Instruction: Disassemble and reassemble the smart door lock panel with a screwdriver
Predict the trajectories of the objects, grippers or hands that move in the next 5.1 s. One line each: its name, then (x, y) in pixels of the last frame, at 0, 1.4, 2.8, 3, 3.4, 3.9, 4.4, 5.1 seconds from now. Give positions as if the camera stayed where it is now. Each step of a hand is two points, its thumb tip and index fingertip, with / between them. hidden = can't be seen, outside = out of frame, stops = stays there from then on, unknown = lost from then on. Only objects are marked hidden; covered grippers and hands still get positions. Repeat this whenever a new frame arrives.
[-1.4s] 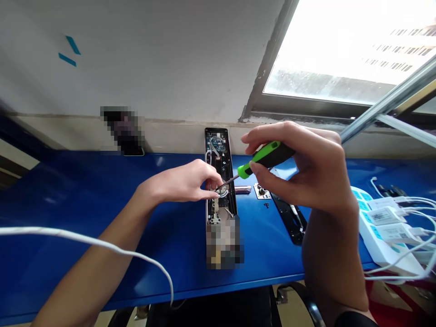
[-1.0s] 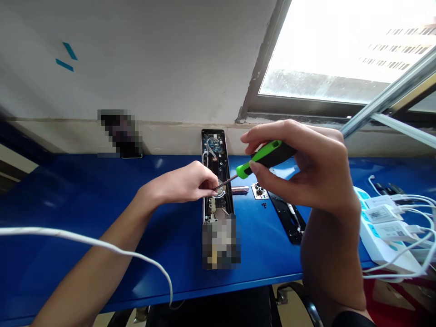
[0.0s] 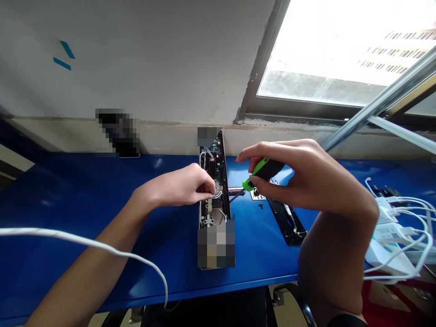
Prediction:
green and black screwdriver: (256, 176) (304, 182) (215, 184) (208, 192) (214, 190) (211, 190) (209, 186) (209, 186)
left hand: (215, 198)/(214, 202) (251, 199)/(253, 204) (194, 206)/(199, 201) (192, 204)/(198, 199) (194, 204)/(196, 202) (194, 201)/(198, 197) (193, 201)/(197, 199) (194, 202)/(198, 201)
right hand: (256, 180)/(238, 164) (300, 182)/(293, 172) (198, 188)/(208, 179) (199, 195)/(187, 183) (195, 194)/(194, 180) (208, 195)/(190, 185) (203, 191)/(192, 179) (204, 190)/(189, 176)

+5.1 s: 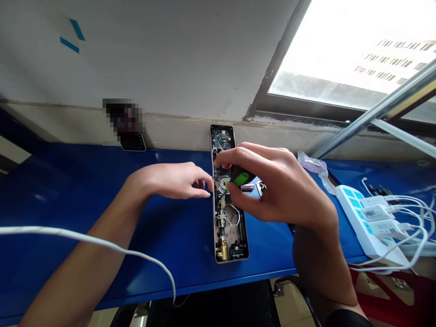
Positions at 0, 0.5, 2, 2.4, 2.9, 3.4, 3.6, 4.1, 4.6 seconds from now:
green and black screwdriver: (238, 179) (236, 177) (311, 175) (318, 179) (322, 178) (316, 167) (292, 170) (276, 175) (272, 181)
left hand: (210, 196)/(212, 195) (209, 195)/(211, 196) (259, 198)/(259, 203) (258, 198)/(263, 201) (259, 196)/(263, 199) (249, 189)/(247, 193) (234, 193)/(237, 195) (227, 196)/(234, 196) (226, 199)/(226, 195)
right hand: (232, 184)/(217, 169) (232, 181)/(220, 168) (308, 178)/(289, 154) (312, 181)/(297, 162) (315, 180)/(302, 161) (313, 172)/(303, 157) (288, 179)/(276, 168) (264, 182)/(264, 175) (259, 180)/(251, 174)

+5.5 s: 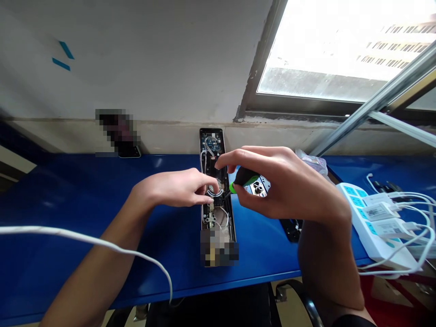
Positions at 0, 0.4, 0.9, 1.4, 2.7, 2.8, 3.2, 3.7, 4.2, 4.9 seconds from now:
green and black screwdriver: hidden hidden hidden hidden hidden hidden hidden (377, 176) (394, 179) (278, 160)
left hand: (212, 201)/(216, 199) (212, 201)/(216, 198) (215, 202)/(216, 198) (213, 202)/(216, 199) (243, 203)/(240, 197) (249, 202)/(242, 200) (250, 199)/(244, 206) (251, 196)/(255, 201) (253, 197)/(256, 201) (221, 188)/(215, 191)
right hand: (236, 184)/(218, 167) (237, 186)/(221, 167) (232, 185)/(230, 174) (241, 182)/(220, 162) (296, 171)/(281, 156) (301, 172)/(287, 156) (309, 173)/(294, 165) (302, 172)/(289, 161) (305, 172)/(291, 159) (257, 164)/(262, 162)

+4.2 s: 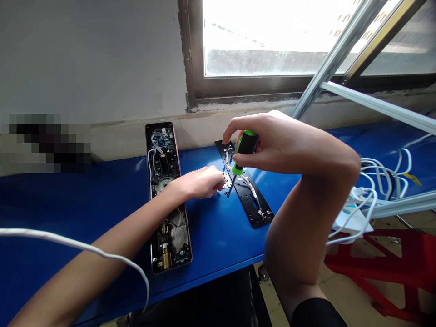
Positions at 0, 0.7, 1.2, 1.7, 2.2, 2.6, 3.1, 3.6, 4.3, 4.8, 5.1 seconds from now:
green and black screwdriver: (240, 159) (176, 154) (175, 167) (190, 196) (183, 203) stops
thin white lock cable: hidden hidden (139, 163) (139, 163) (139, 163) (139, 163) (139, 163) (139, 163) (139, 163) (139, 163) (145, 177)
left hand: (212, 191)/(217, 194) (164, 189)/(161, 193) (155, 198)/(156, 196) (151, 197)/(153, 196) (153, 188)/(136, 195) (149, 190)/(139, 194) (149, 195)/(133, 201) (152, 194)/(133, 201) (144, 190)/(145, 195) (140, 166)/(139, 171) (139, 153)/(140, 157)
right hand: (238, 159)/(227, 147) (193, 157)/(197, 154) (189, 169)/(194, 164) (196, 194)/(192, 188) (192, 192)/(191, 190) (191, 193)/(189, 188) (191, 194)/(192, 193) (191, 194)/(192, 194) (184, 185)/(193, 196) (154, 154)/(154, 158) (150, 154)/(146, 152)

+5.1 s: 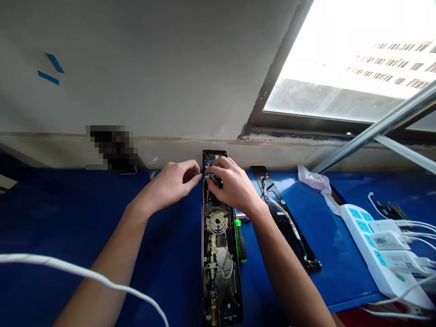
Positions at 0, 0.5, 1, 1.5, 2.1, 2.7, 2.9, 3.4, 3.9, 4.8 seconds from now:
thin white lock cable: (205, 202) (203, 202) (204, 202) (203, 202) (192, 223) (197, 223) stops
left hand: (204, 177)/(200, 180) (205, 179)/(202, 177) (205, 186)/(202, 181) (209, 197)/(199, 205) (198, 209)/(188, 218) (199, 188)/(192, 194) (202, 179)/(196, 178) (205, 186)/(200, 179) (191, 165)/(184, 164) (209, 183)/(208, 171)
right hand: (210, 178)/(204, 174) (208, 179)/(204, 176) (208, 176)/(204, 182) (210, 174)/(206, 177) (213, 187)/(213, 189) (214, 185)/(208, 180) (211, 186)/(202, 181) (207, 183)/(202, 186) (202, 191)/(191, 192) (214, 185)/(217, 185)

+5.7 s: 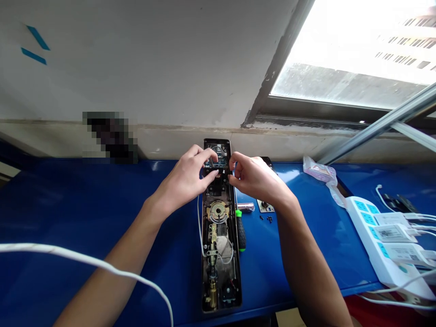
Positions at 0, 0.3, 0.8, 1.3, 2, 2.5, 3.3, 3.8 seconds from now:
small black lock module: (217, 170) (217, 175) (218, 177) stops
left hand: (216, 172)/(216, 163) (217, 180)/(218, 169) (218, 183)/(217, 171) (220, 183)/(217, 170) (219, 187)/(217, 171) stops
right hand: (235, 178)/(234, 173) (232, 182)/(231, 175) (237, 180)/(229, 173) (234, 182)/(229, 172) (231, 182)/(235, 170) (231, 180)/(236, 169) (229, 179)/(225, 181) (231, 182)/(230, 189)

